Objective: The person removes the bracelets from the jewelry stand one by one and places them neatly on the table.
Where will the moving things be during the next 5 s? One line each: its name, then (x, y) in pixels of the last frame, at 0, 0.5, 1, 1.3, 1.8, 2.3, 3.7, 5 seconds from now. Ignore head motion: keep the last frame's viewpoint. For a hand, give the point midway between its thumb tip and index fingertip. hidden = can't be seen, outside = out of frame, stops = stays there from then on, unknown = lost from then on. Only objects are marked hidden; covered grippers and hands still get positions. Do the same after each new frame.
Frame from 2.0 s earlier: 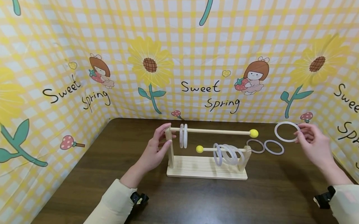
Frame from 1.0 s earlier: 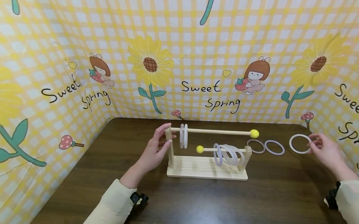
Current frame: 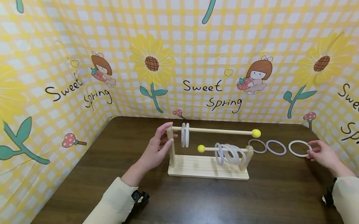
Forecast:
white bangle bracelet: (187, 135) (187, 135) (187, 135) (187, 135) (187, 135) (187, 135) (187, 135) (198, 138)

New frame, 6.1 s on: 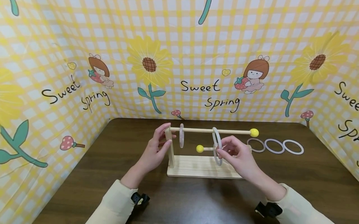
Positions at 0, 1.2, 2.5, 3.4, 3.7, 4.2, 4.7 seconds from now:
white bangle bracelet: (217, 140) (244, 140) (254, 136) (266, 131) (269, 132) (270, 141) (267, 150)
right hand: (211, 148) (239, 147) (255, 139) (268, 132) (270, 132) (268, 136) (264, 143)

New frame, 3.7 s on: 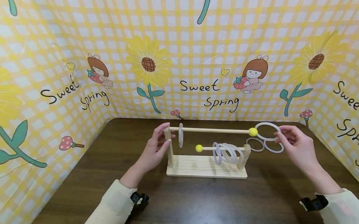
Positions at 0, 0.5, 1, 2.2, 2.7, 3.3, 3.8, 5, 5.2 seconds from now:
white bangle bracelet: (268, 131) (268, 141) (266, 149) (261, 159) stops
right hand: (269, 131) (267, 136) (263, 143) (256, 152) (255, 154) (256, 153) (259, 148) (198, 153) (188, 149)

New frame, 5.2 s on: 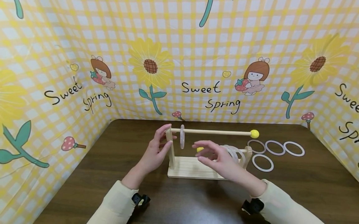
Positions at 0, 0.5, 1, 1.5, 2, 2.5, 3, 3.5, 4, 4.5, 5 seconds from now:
pale pink bangle bracelet: (182, 136) (182, 136) (183, 138) (192, 139) (208, 140) (223, 141) (239, 140) (250, 141) (255, 139) (262, 137) (276, 139)
right hand: (190, 151) (178, 146) (177, 148) (187, 146) (203, 147) (220, 146) (237, 145) (250, 144) (258, 138) (266, 134) (278, 135)

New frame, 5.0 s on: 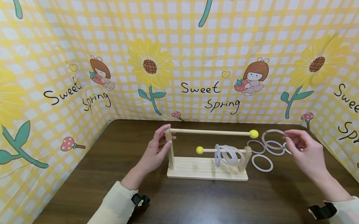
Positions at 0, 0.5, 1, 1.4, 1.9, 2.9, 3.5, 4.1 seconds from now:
pale pink bangle bracelet: (275, 139) (286, 146) (291, 155) (290, 161) (286, 164) stops
right hand: (278, 135) (287, 140) (289, 146) (287, 152) (282, 156) (279, 155) (271, 151) (238, 162)

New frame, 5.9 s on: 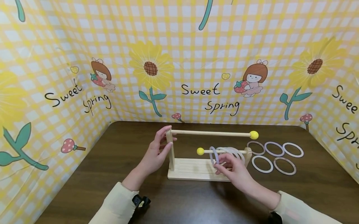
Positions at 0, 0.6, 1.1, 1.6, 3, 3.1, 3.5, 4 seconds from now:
lavender bangle bracelet: (214, 157) (207, 158) (200, 156) (209, 158) (275, 149) (280, 154) (294, 154) (308, 158)
right hand: (208, 163) (201, 162) (199, 159) (210, 158) (276, 150) (281, 149) (294, 149) (307, 150)

